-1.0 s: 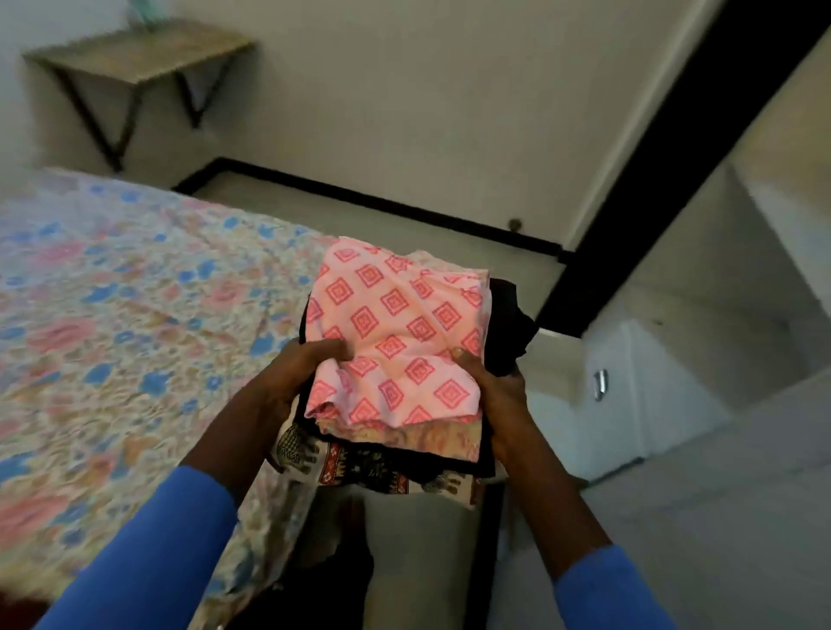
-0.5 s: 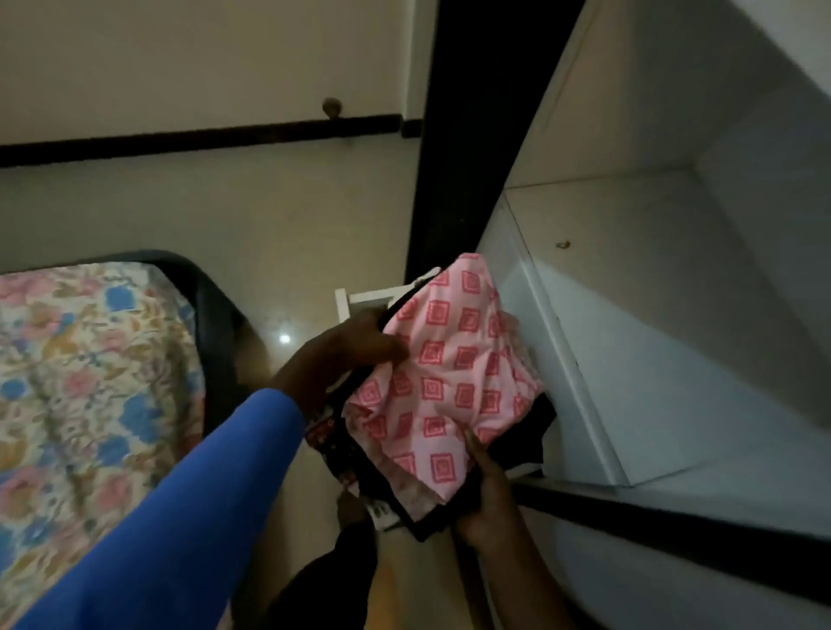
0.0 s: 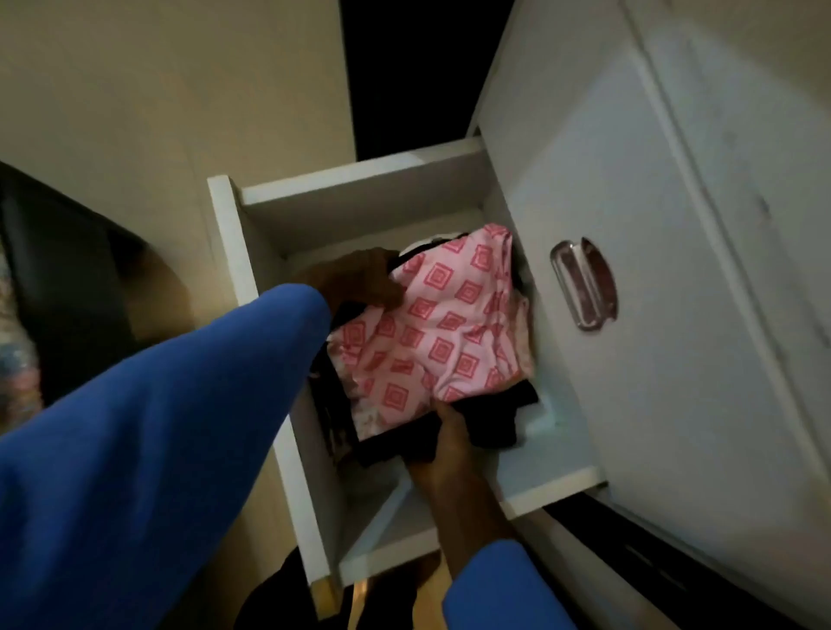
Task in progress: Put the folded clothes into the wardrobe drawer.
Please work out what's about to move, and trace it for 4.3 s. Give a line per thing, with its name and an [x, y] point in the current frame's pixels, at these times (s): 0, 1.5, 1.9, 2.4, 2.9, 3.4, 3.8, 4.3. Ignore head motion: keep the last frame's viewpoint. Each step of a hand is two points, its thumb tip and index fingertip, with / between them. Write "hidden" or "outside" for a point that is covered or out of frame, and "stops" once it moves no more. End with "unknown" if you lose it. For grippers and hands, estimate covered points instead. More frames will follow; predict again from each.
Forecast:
white drawer with metal handle: [396, 357] [507, 331] [510, 323] stops
white drawer with metal handle: hidden [476, 342] [476, 342] [469, 329] [464, 317] [414, 345] [425, 339] [431, 270]
left hand: [397, 308]/[400, 275] [512, 229]/[521, 270] [453, 316]/[455, 330] [471, 317]/[470, 331] [467, 307]/[462, 331] [345, 393]/[303, 346] [299, 408]/[255, 363] unknown
right hand: [422, 395]/[417, 394] [500, 416]/[493, 352] [484, 404]/[503, 354] [472, 403]/[497, 357] [473, 410]/[493, 359] [316, 458]/[341, 417] [266, 479]/[309, 409] unknown

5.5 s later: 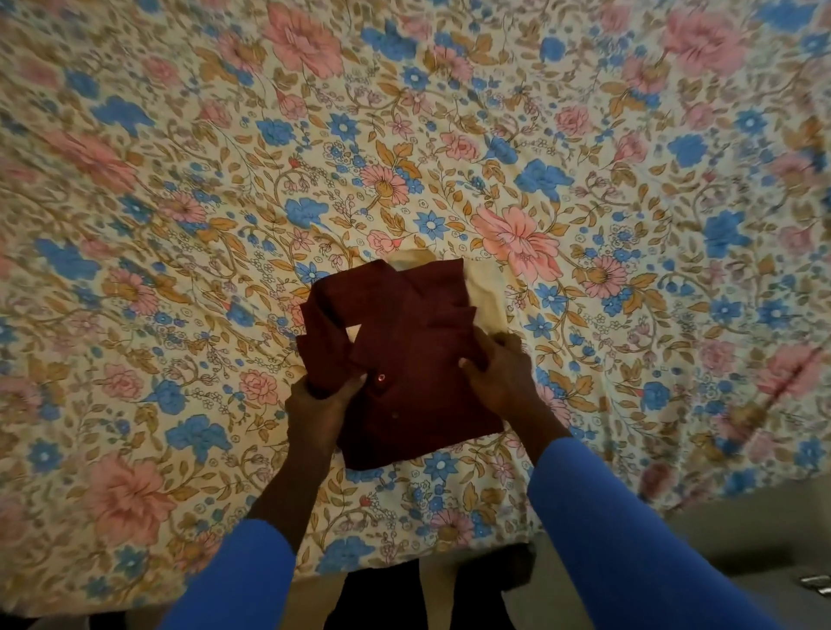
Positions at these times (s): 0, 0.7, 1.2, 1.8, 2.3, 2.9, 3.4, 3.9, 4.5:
white drawer with metal handle: [801, 626] [801, 626] [801, 626] [801, 626] [801, 626] [801, 626] [801, 626] [721, 606] outside
folded maroon shirt stacked on cream garment: [405, 364] [442, 350] hidden hidden hidden outside outside outside hidden
left hand: [370, 373]/[332, 373] [417, 347]/[386, 336] outside unknown
right hand: [459, 360]/[475, 326] [477, 355]/[484, 331] outside/[812, 489] unknown

